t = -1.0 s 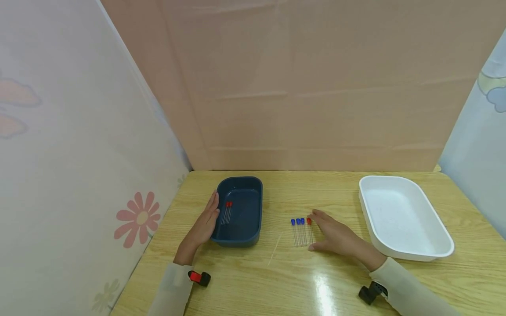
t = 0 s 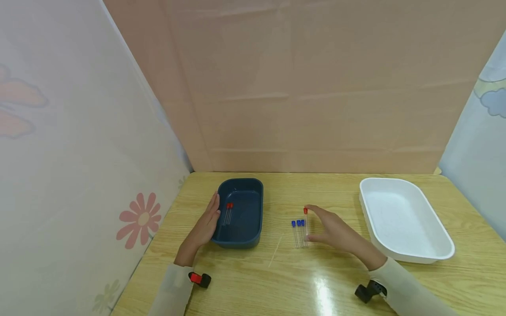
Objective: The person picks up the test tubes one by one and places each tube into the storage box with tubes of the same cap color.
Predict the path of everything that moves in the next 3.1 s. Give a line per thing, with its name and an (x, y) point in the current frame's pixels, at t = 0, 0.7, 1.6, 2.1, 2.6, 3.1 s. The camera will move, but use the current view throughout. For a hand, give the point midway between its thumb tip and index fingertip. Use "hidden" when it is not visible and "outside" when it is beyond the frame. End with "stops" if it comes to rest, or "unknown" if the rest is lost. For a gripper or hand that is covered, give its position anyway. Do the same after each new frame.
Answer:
red-capped test tube: (306, 223) (292, 220) (268, 218) (257, 216) (248, 213) (243, 211)
right hand: (311, 224) (295, 222) (271, 220) (258, 219) (249, 215) (244, 214)

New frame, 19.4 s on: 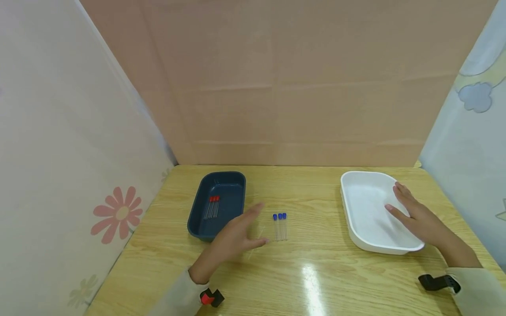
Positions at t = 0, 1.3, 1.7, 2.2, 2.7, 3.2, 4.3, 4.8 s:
blue-capped test tube: (276, 227) (276, 227) (276, 227) (277, 227) (276, 228) (284, 224) (312, 221) (327, 219)
left hand: (268, 224) (280, 229) (281, 229) (282, 229) (282, 229) (288, 225) (319, 222) (335, 220)

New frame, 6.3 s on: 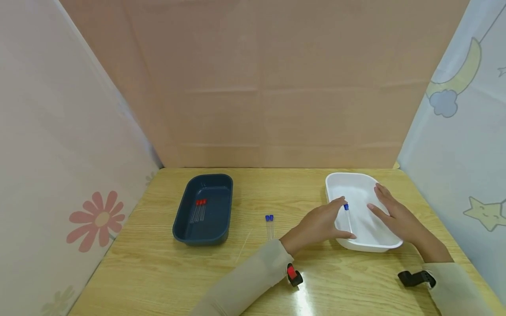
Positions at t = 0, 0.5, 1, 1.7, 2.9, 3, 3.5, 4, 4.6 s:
blue-capped test tube: (349, 219) (355, 218) (361, 218) (364, 221) stops
left hand: (357, 220) (364, 220) (370, 222) (372, 225) (374, 228) (374, 228) (378, 229) (376, 222) (365, 212)

